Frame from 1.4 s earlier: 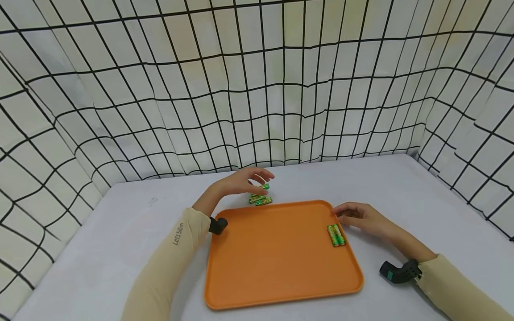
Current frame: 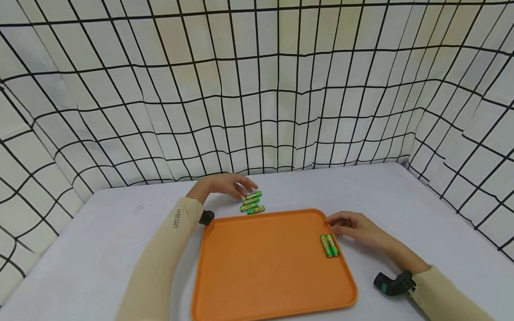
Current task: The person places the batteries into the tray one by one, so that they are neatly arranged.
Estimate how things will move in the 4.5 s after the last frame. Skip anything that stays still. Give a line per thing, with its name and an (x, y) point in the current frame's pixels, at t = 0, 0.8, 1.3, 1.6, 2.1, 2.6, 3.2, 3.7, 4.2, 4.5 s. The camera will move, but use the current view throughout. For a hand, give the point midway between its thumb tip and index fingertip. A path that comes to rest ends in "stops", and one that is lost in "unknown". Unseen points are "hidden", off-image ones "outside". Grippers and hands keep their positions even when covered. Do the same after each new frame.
left hand: (240, 194) (243, 196) (242, 196) (241, 196) (241, 193) (240, 190) (239, 192) (243, 196) (244, 202) (247, 204)

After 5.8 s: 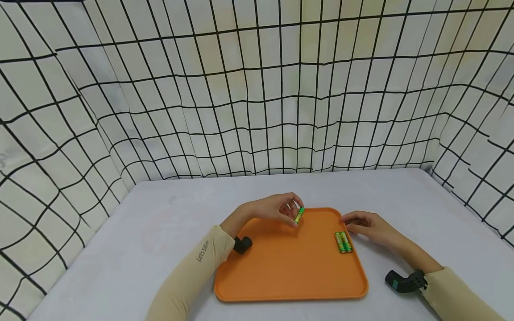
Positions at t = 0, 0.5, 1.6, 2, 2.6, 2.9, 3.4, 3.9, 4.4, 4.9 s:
green and gold AA battery: (300, 215) (306, 224) (321, 235) (326, 238) (332, 239) stops
left hand: (289, 216) (296, 226) (310, 238) (316, 240) (322, 241) (324, 241) (327, 241) (326, 241) (327, 241) (321, 233)

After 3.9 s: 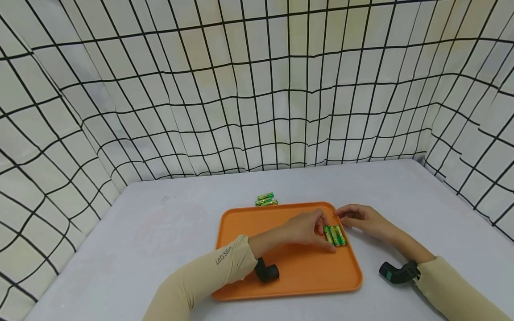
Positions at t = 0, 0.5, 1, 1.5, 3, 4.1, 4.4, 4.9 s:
left hand: (320, 236) (320, 237) (315, 229) (306, 222) (268, 201) (256, 191) stops

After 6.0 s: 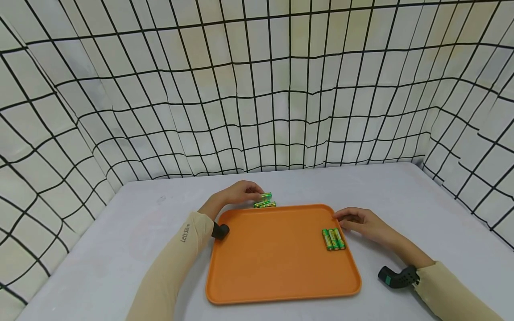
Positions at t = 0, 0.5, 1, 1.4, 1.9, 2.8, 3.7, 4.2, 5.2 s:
green and gold AA battery: (265, 195) (266, 191) (269, 192) (272, 193) (280, 200) (298, 216) (309, 231) (314, 233) (316, 233)
left hand: (252, 195) (252, 192) (257, 193) (259, 194) (266, 201) (283, 216) (294, 231) (297, 232) (300, 234)

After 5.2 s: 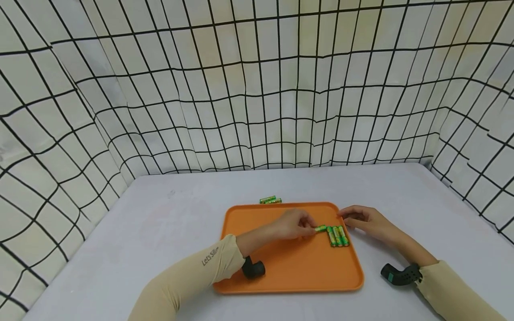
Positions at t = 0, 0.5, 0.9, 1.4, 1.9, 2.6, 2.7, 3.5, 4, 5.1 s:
left hand: (305, 230) (309, 232) (310, 236) (313, 236) (314, 236) (310, 233) (309, 233) (292, 221) (278, 207) (261, 194)

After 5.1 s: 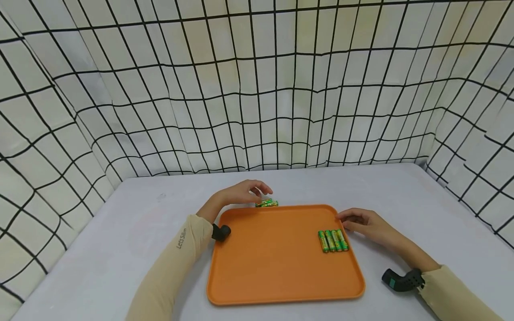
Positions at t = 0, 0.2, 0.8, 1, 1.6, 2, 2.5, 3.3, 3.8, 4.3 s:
green and gold AA battery: (265, 202) (265, 202) (265, 202) (266, 202) (266, 202) (266, 200) (266, 199) (267, 197) (271, 198) (278, 206)
left hand: (257, 197) (256, 199) (257, 202) (257, 202) (257, 202) (256, 201) (256, 200) (258, 197) (262, 198) (267, 205)

